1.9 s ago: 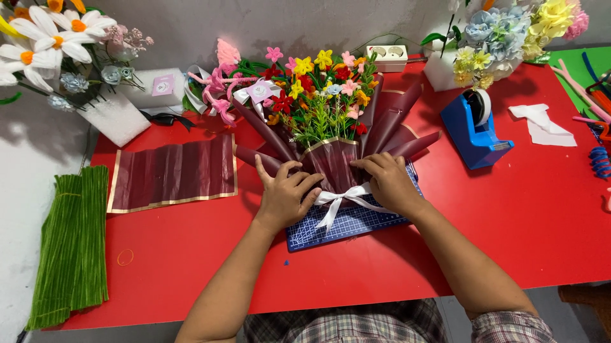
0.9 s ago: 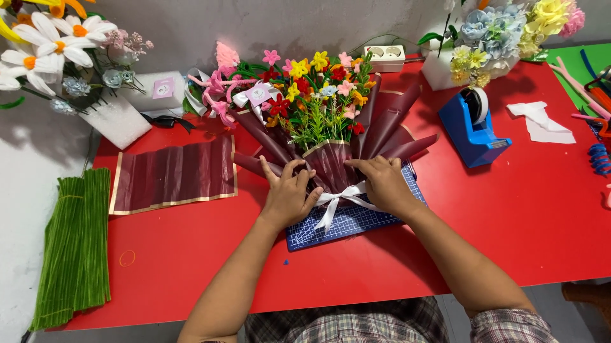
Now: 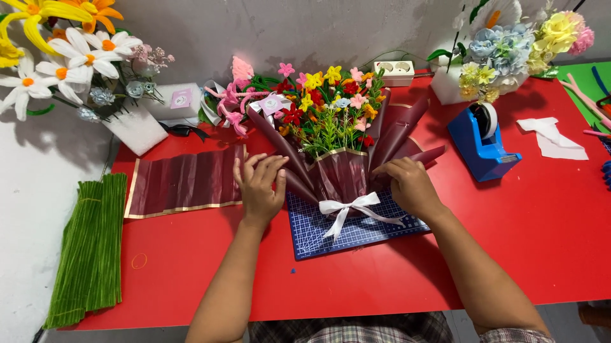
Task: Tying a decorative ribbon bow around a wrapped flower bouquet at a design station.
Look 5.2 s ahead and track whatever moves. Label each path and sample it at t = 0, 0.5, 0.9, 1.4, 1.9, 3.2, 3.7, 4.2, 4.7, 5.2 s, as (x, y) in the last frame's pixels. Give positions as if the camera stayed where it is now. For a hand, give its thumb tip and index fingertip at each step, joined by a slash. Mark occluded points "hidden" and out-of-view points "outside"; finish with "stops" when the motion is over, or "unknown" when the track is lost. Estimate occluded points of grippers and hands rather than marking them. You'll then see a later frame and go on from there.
flower bouquet in maroon wrap with white bow: (337, 140) (337, 140) (340, 138) (338, 139) (339, 139) (331, 143) (332, 140) (334, 138) (333, 128) (336, 117)
left hand: (282, 172)/(286, 160) (240, 167)/(238, 156) (291, 198)/(307, 187) (299, 197)/(308, 191) (271, 187)/(284, 177) (276, 188)/(279, 172) (302, 208)/(308, 190) (316, 190)/(317, 194) (322, 202)/(320, 200) (327, 199)/(323, 181)
right hand: (395, 177)/(377, 174) (413, 185)/(407, 187) (385, 193)/(376, 181) (385, 185)/(380, 180) (412, 166)/(404, 162) (393, 207)/(376, 203) (366, 197)/(359, 180) (354, 185)/(348, 195) (367, 202)/(367, 191) (352, 195)/(353, 178)

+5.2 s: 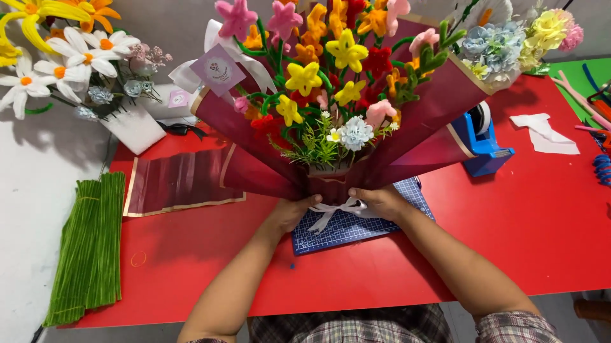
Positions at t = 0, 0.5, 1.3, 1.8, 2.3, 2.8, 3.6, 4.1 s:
flower bouquet in maroon wrap with white bow: (332, 114) (342, 113) (324, 113) (316, 126) (331, 116) (337, 113) (330, 122) (344, 104)
left hand: (324, 194)/(320, 177) (307, 202)/(309, 176) (226, 148)/(250, 135) (211, 116)/(238, 115) (232, 142)/(239, 129) (243, 137)/(243, 133) (230, 121)/(224, 110) (266, 147)/(261, 136)
right hand: (349, 191)/(349, 174) (346, 183)/(346, 177) (347, 192)/(348, 180) (340, 200)/(342, 184) (347, 188)/(348, 173) (347, 195)/(348, 180) (342, 202)/(343, 178) (353, 177)/(356, 158)

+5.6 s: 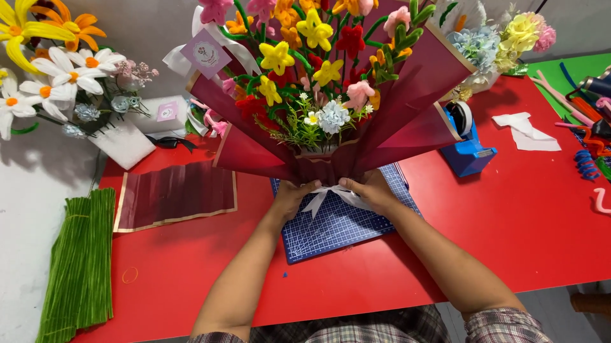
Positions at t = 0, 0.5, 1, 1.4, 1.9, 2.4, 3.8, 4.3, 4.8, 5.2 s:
left hand: (327, 180)/(312, 158) (324, 182)/(310, 159) (320, 173)/(304, 157) (318, 173)/(302, 155) (317, 174)/(300, 153) (308, 162)/(294, 154) (320, 176)/(306, 158) stops

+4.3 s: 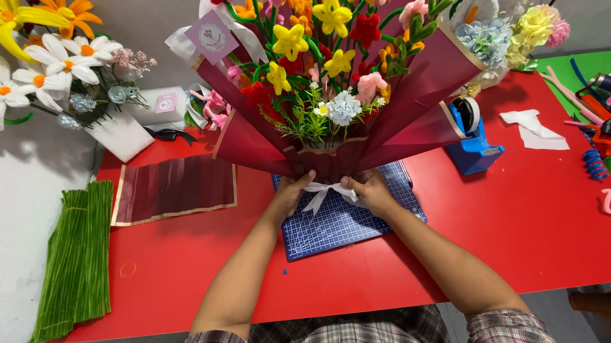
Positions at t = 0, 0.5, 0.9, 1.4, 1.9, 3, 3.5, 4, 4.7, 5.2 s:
flower bouquet in maroon wrap with white bow: (334, 93) (332, 100) (331, 100) (331, 101) (318, 97) (316, 96) (315, 91) (320, 92) (328, 82) (313, 53)
left hand: (320, 167)/(303, 153) (323, 175)/(307, 154) (320, 172)/(306, 153) (320, 171)/(306, 153) (316, 167)/(303, 153) (317, 168)/(305, 151) (320, 168)/(306, 154) (321, 169)/(306, 153) (318, 167)/(297, 143) (282, 150)/(269, 135)
right hand: (340, 177)/(341, 167) (341, 178)/(342, 172) (342, 179)/(343, 175) (342, 180)/(343, 170) (348, 169)/(348, 172) (347, 175)/(347, 168) (353, 175)/(355, 175) (350, 177)/(352, 173) (342, 168)/(356, 177) (330, 130)/(341, 140)

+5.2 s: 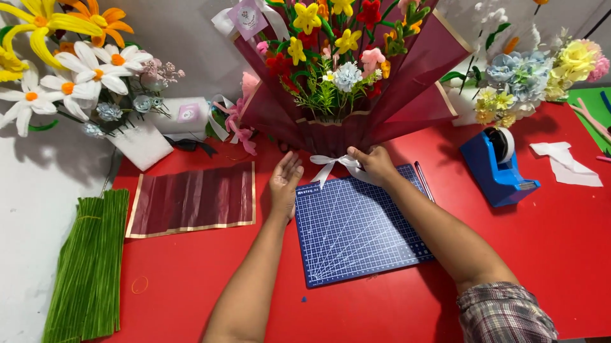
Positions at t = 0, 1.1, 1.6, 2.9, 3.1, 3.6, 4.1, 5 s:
flower bouquet in maroon wrap with white bow: (339, 72) (337, 65) (335, 61) (333, 62) (333, 61) (332, 61) (334, 61) (331, 69)
blue gridded cutting mat: (364, 223) (364, 223) (364, 223) (364, 223) (364, 223) (364, 223) (364, 223) (356, 211)
left hand: (303, 168)/(290, 152) (298, 174)/(294, 161) (292, 172)/(290, 164) (284, 174)/(286, 165) (284, 174)/(286, 166) (284, 174)/(286, 166) (289, 175)/(293, 167) (320, 193)/(317, 183)
right hand: (351, 150)/(361, 160) (346, 138)/(352, 145) (344, 130)/(349, 137) (338, 134)/(345, 121) (342, 136)/(348, 130) (341, 132)/(350, 134) (347, 134)/(355, 120) (407, 182)/(405, 172)

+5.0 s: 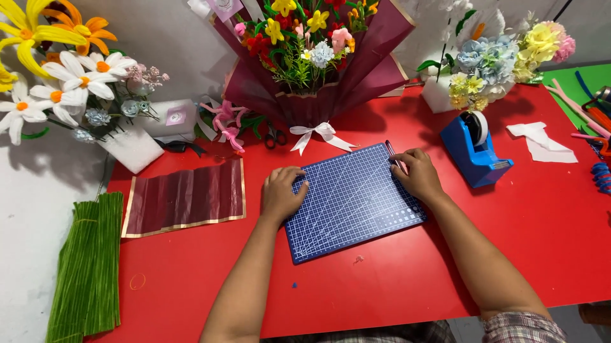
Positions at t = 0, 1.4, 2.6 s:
blue gridded cutting mat: (348, 201) (351, 215) (348, 221)
left hand: (309, 183)/(306, 174) (315, 206)/(299, 176) (286, 179)/(288, 172)
right hand: (394, 167)/(392, 158) (385, 196)/(387, 164) (387, 176)/(384, 169)

